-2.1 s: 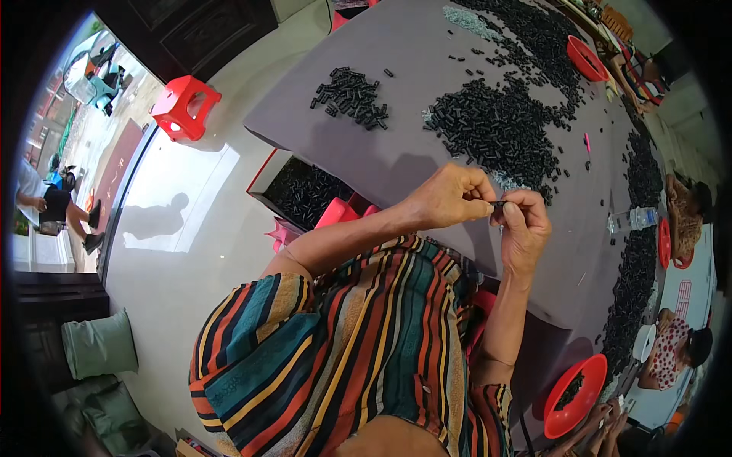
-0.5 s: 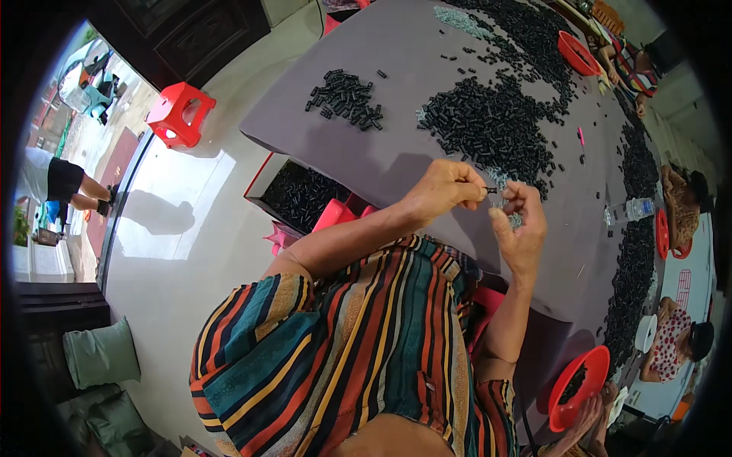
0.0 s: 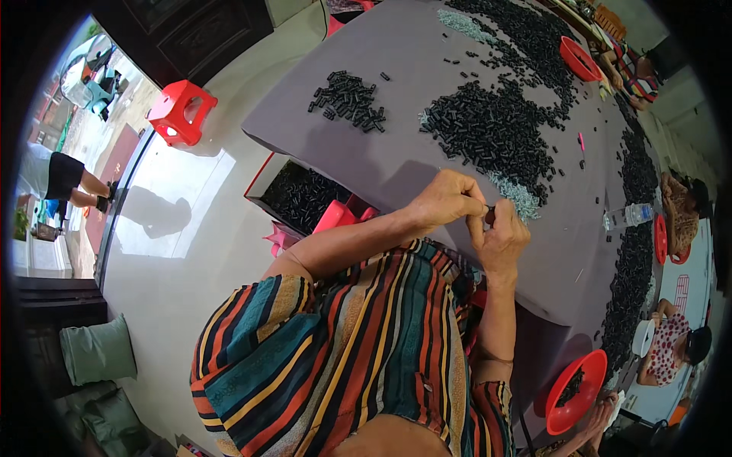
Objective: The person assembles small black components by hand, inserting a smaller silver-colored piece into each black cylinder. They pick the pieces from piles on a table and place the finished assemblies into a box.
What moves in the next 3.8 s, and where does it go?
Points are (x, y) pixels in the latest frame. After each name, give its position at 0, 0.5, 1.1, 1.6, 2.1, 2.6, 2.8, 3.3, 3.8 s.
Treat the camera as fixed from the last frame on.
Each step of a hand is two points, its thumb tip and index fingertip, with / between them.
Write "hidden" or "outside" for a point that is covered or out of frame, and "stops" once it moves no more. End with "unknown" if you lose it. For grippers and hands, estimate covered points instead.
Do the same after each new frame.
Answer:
small black cylinder: (489, 210) (476, 211) (397, 112) hidden hidden hidden hidden hidden hidden
small black cylinder: hidden hidden hidden hidden hidden hidden (461, 151) (489, 184) (492, 195)
left hand: (481, 204)/(480, 206) (472, 205)/(468, 207) (398, 111)/(392, 110) (397, 110)/(393, 105) (450, 139)/(449, 131) (443, 136)/(443, 127) (457, 148)/(458, 144) (484, 176)/(485, 173) (489, 189)/(488, 188)
right hand: (469, 202)/(493, 213) (459, 200)/(477, 213) (486, 192)/(489, 192) (467, 189)/(472, 186) (462, 182)/(469, 177) (469, 184)/(474, 184) (471, 182)/(476, 183) (506, 193)/(506, 191) (499, 193)/(501, 189)

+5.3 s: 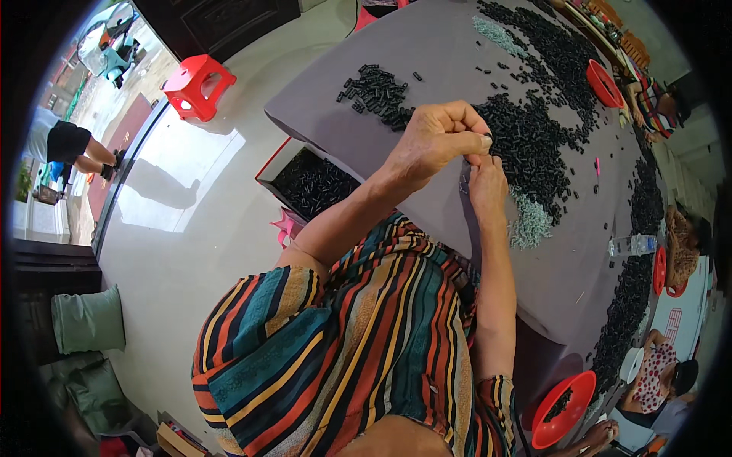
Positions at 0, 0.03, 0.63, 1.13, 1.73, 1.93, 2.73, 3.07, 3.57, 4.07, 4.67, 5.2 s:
small black cylinder: (488, 136) (489, 137) (494, 152) (512, 203) (515, 223) (510, 225) (502, 218) (492, 219) (488, 208) hidden hidden hidden
right hand: (476, 163)/(480, 163) (477, 164)/(481, 164) (476, 155)/(480, 155) (529, 203)/(529, 197) (521, 224)/(525, 221) (515, 225)/(519, 224) (480, 210)/(503, 221) (472, 205)/(492, 220) (474, 203)/(488, 213) (514, 193)/(519, 197) (523, 207)/(526, 208) (528, 204)/(531, 212)

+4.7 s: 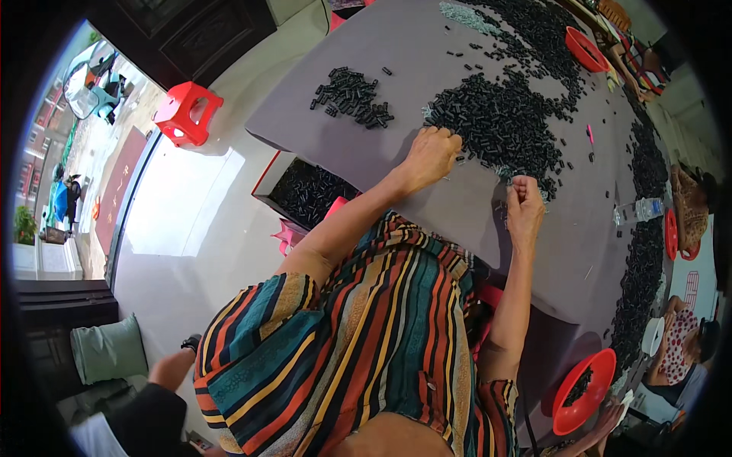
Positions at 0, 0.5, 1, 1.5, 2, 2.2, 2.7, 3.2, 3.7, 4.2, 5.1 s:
small black cylinder: hidden hidden hidden hidden hidden (504, 165) (501, 194) (500, 199) (465, 129) (463, 121) (502, 197)
left hand: (454, 150)/(454, 148) (483, 162)/(486, 159) (480, 151)/(485, 147) (487, 151)/(492, 148) (491, 154)/(496, 149) (500, 166)/(500, 158) (500, 197)/(499, 189) (498, 198)/(495, 192) (462, 134)/(462, 124) (460, 126)/(460, 118) (496, 200)/(494, 192)
right hand: (513, 184)/(517, 185) (518, 181)/(523, 188) (508, 182)/(513, 188) (514, 182)/(518, 186) (514, 182)/(518, 187) (525, 182)/(527, 185) (521, 195)/(522, 191) (507, 198)/(508, 192) (483, 177)/(482, 173) (462, 154)/(462, 149) (521, 194)/(525, 181)

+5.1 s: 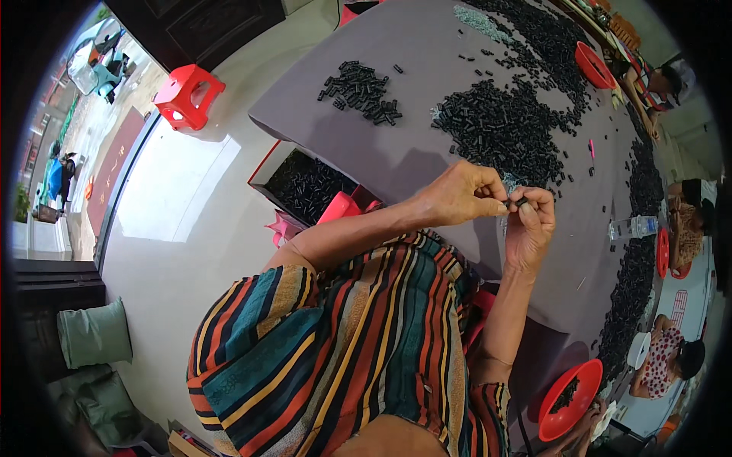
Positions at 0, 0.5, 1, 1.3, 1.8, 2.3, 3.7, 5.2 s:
small black cylinder: (507, 205) (506, 207) (508, 209) (505, 211) (505, 199) (492, 212) hidden hidden
left hand: (500, 207)/(499, 199) (502, 211)/(498, 204) (501, 213)/(499, 206) (497, 216)/(495, 208) (496, 201)/(493, 199) (483, 206)/(479, 203) (405, 111)/(404, 103) (489, 179)/(488, 176)
right hand: (526, 203)/(530, 191) (517, 203)/(523, 198) (513, 209)/(520, 207) (509, 212)/(515, 208) (505, 203)/(513, 194) (474, 200)/(494, 216) (499, 178)/(500, 178) (523, 185)/(520, 182)

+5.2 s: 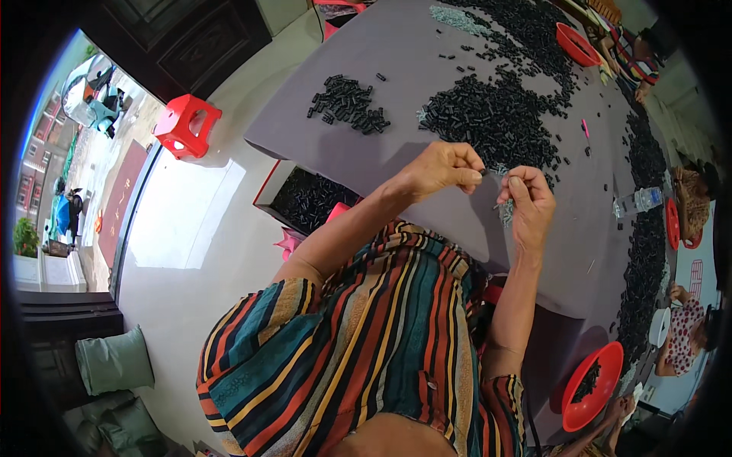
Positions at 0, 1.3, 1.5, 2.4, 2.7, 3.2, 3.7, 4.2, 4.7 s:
small black cylinder: (483, 171) (486, 186) (484, 185) (488, 187) (463, 142) (454, 126) (457, 131) (485, 170) (494, 201)
small black cap: hidden hidden hidden hidden hidden hidden hidden (503, 173) (506, 200)
small silver piece: (504, 179) (490, 185) (487, 187) hidden hidden hidden hidden hidden hidden
left hand: (479, 172)/(478, 169) (482, 184)/(484, 183) (482, 186)/(482, 183) (484, 190)/(482, 187) (463, 145)/(461, 141) (452, 131)/(451, 126) (458, 135)/(454, 130) (481, 174)/(478, 170) (486, 205)/(487, 198)
right hand: (513, 173)/(511, 171) (492, 184)/(496, 182) (489, 186)/(492, 182) (494, 188)/(494, 180) (497, 181)/(497, 172) (478, 165)/(477, 162) (472, 162)/(475, 158) (507, 171)/(506, 169) (514, 197)/(512, 189)

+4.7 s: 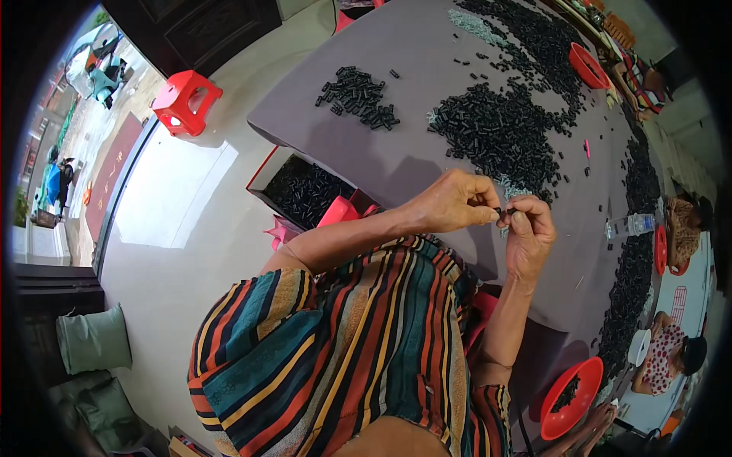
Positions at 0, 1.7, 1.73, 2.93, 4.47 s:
small black cylinder: (499, 211) (496, 222) (496, 222) (477, 214) (397, 140)
left hand: (490, 214)/(492, 207) (488, 223)/(485, 217) (487, 223)/(484, 217) (471, 206)/(467, 205) (471, 172)/(476, 167)
right hand: (519, 209)/(518, 201) (501, 219)/(504, 216) (500, 219)/(504, 216) (460, 202)/(477, 216) (500, 204)/(505, 202)

